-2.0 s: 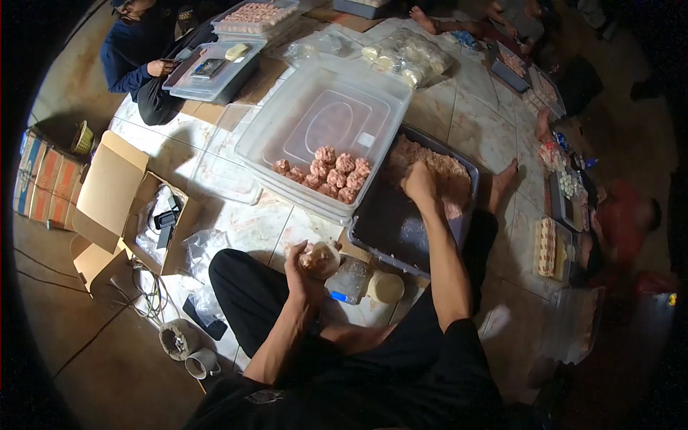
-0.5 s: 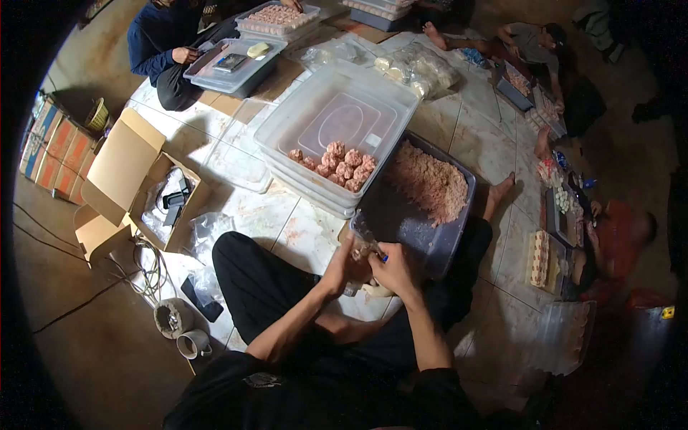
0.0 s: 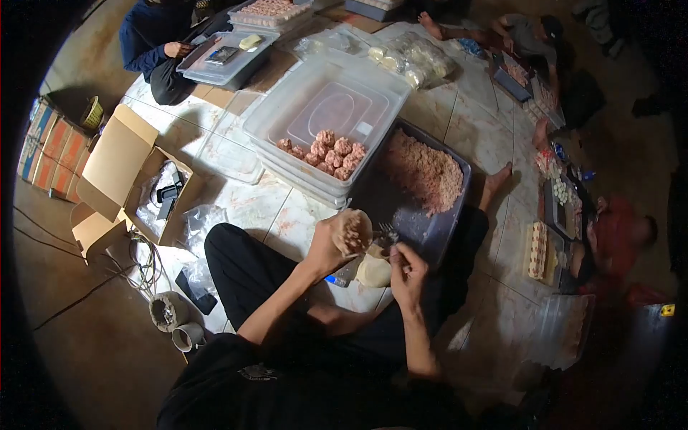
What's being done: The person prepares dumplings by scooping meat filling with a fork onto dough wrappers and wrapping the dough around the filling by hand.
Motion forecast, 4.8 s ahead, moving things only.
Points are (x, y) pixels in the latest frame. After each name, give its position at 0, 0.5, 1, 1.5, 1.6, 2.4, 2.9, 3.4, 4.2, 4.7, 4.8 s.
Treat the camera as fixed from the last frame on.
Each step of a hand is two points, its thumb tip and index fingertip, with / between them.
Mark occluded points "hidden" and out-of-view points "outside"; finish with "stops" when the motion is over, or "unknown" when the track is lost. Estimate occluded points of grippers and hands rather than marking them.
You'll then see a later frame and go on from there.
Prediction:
metal fork with blue handle: (391, 241) (391, 252) (384, 264) (402, 252) (391, 270) (370, 255) (368, 267) (412, 197) (406, 186) (401, 178) (413, 193)
meat dumpling in dough wrapper: (351, 232) (346, 224) (353, 252) (347, 230) (343, 236) (353, 247) (351, 259) (334, 247) (341, 258) stops
left hand: (367, 244)/(362, 226) (390, 253)/(367, 220) (375, 257)/(363, 245) (378, 258)/(354, 236) (379, 263)/(356, 241) (370, 254)/(360, 240) (364, 265)/(355, 252) (342, 272)/(344, 251) (376, 286)/(385, 274) (386, 277)/(385, 275) (378, 260)/(381, 257)
right hand: (393, 249)/(391, 245) (397, 267)/(394, 264) (383, 271)/(379, 264) (407, 269)/(404, 266) (393, 279)/(390, 278) (396, 257)/(396, 260) (395, 261)/(394, 260) (394, 177)/(398, 177) (390, 172)/(393, 172) (403, 189)/(405, 183) (416, 200)/(417, 191)

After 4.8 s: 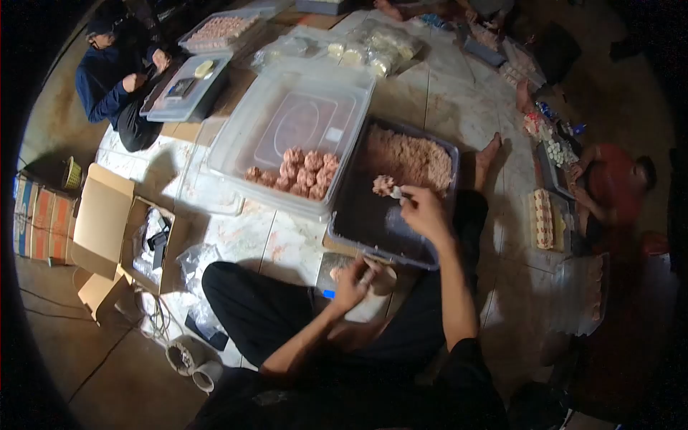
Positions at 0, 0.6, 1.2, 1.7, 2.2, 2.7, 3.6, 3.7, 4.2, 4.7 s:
metal fork with blue handle: (399, 193) (367, 264) (365, 245) (364, 228) (367, 268) (361, 246) (400, 186) (403, 182) (363, 275) (377, 274)
meat dumpling in dough wrapper: (376, 276) (342, 258) (313, 252) (328, 248) (318, 258) (336, 284) (313, 255) (320, 256) (341, 267) (336, 273)
left hand: (376, 271)/(378, 266) (350, 251)/(350, 250) (294, 239)/(318, 239) (297, 232)/(332, 230) (290, 240)/(331, 243) (319, 238)/(359, 271) (332, 254)/(325, 254) (334, 250)/(329, 251) (355, 277)/(351, 263) (355, 283)/(345, 263)
right hand: (403, 201)/(403, 190) (378, 264)/(382, 264) (374, 163)/(376, 163) (373, 231)/(378, 232) (368, 277)/(372, 274) (358, 275)/(376, 263) (377, 166)/(378, 168) (377, 169)/(380, 169) (380, 270)/(383, 269) (384, 279)/(382, 274)

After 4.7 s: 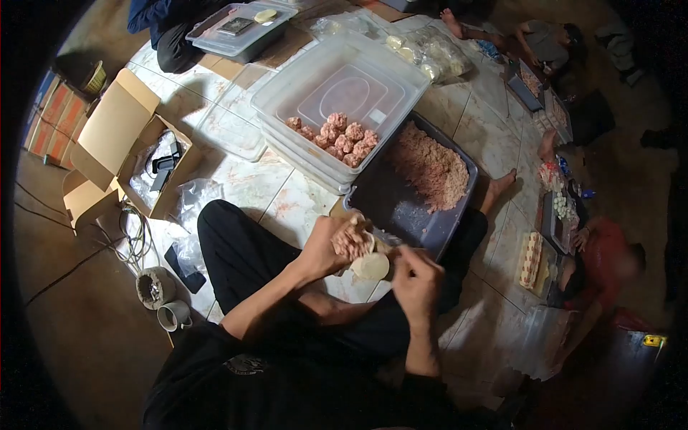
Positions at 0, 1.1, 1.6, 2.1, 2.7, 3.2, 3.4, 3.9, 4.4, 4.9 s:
metal fork with blue handle: (389, 250) (420, 257) (412, 257) (377, 254) (369, 262) (403, 187) (402, 179) (400, 162) (383, 256) (395, 242)
meat dumpling in dough wrapper: (353, 239) (348, 223) (331, 225) (358, 241) (360, 246) (327, 213) (323, 233) (314, 223) (356, 249) (338, 235)
left hand: (368, 253)/(364, 231) (371, 253)/(354, 232) (368, 252)/(352, 231) (358, 250)/(355, 239) (366, 249)/(363, 233) (347, 218)/(333, 215) (348, 235)/(333, 235) (342, 232)/(328, 233) (370, 258)/(362, 250) (363, 252)/(351, 229)
right hand: (395, 257)/(394, 252) (418, 267)/(414, 265) (410, 268)/(407, 265) (387, 267)/(391, 269) (388, 268)/(393, 270) (414, 205)/(414, 203) (394, 175)/(396, 175) (405, 168)/(405, 171) (400, 266)/(404, 264) (408, 258)/(411, 258)

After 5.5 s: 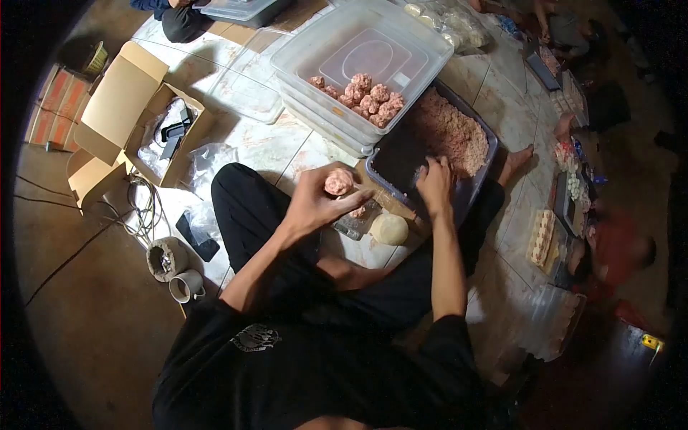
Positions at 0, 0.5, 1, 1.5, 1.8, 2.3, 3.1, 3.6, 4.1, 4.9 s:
metal fork with blue handle: (419, 177) (424, 184) (424, 184) (424, 184) hidden hidden hidden hidden hidden (420, 159)
meat dumpling in dough wrapper: (357, 211) (371, 192) (333, 69) (339, 80) (355, 84) stops
meat dumpling in dough wrapper: (339, 182) (302, 187) (344, 193) (356, 212) (356, 212) (383, 129) (345, 88) (329, 73) stops
meat dumpling in dough wrapper: hidden hidden hidden hidden hidden hidden hidden hidden (396, 229) (360, 206)
left hand: (356, 186)/(339, 189) (336, 190)/(323, 187) (358, 213)/(353, 186) (329, 177)/(324, 181) (314, 172)/(315, 178) (318, 173)/(319, 181) (326, 175)/(328, 184) (392, 244)/(396, 238) (399, 241)/(402, 239) (352, 187)/(367, 187)
right hand: (421, 173)/(423, 166) (371, 196)/(365, 186) (310, 61)/(339, 69) (325, 75)/(330, 65) (342, 169)/(341, 145) (362, 151)/(357, 132) (346, 57)/(354, 52) (429, 171)/(430, 167) (424, 157)/(423, 158) (412, 148)/(413, 140)

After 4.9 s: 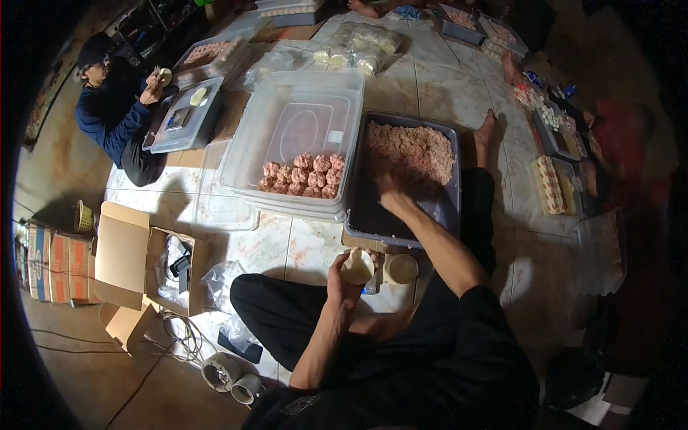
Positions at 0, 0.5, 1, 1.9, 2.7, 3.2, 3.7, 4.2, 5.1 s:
metal fork with blue handle: (393, 193) (382, 249) (369, 252) (394, 249) (411, 217) (363, 262) (371, 235) (387, 266) (422, 225)
meat dumpling in dough wrapper: (357, 267) (357, 235) (330, 248) (370, 247) (360, 241) (348, 251) (362, 262) (389, 279) (397, 262)
left hand: (342, 254)/(356, 247) (366, 226)/(365, 220) (297, 238)/(335, 234) (349, 223)/(375, 249) (325, 223)/(366, 224) (314, 240)/(350, 231) (337, 248)/(364, 236) (368, 261)/(384, 265) (409, 274)/(405, 256)
right hand: (382, 187)/(379, 180) (391, 259)/(385, 247) (387, 270)/(378, 258) (408, 257)/(403, 246) (426, 227)/(420, 217) (383, 271)/(377, 258) (369, 258)/(376, 249) (396, 275)/(396, 265) (416, 241)/(418, 238)

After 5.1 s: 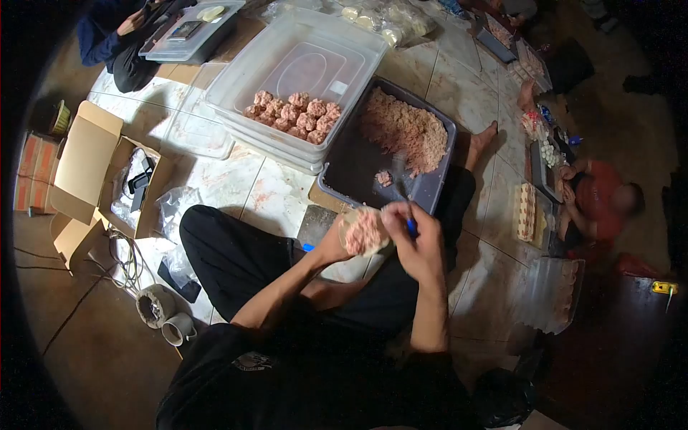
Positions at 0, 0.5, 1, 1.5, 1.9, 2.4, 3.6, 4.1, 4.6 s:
metal fork with blue handle: (405, 199) (381, 211) (354, 223) (364, 236) (372, 245) (392, 235) (406, 218) (405, 222) (346, 245)
meat dumpling in dough wrapper: (363, 231) (287, 209) (322, 218) (336, 232) (322, 208) (300, 219) (316, 222) (325, 223) (328, 232)
left hand: (372, 246)/(373, 227) (306, 213)/(300, 197) (332, 229)/(325, 203) (343, 234)/(335, 220) (354, 239)/(332, 196) (353, 241)/(327, 214) (350, 233)/(337, 224) (353, 233)/(342, 221) (344, 235)/(327, 229)
right hand: (394, 213)/(396, 211) (371, 137)/(374, 144) (376, 227)/(382, 225) (374, 241)/(369, 235) (381, 248)/(377, 237) (389, 249)/(386, 242) (402, 233)/(406, 239) (399, 234)/(399, 240) (380, 244)/(379, 245)

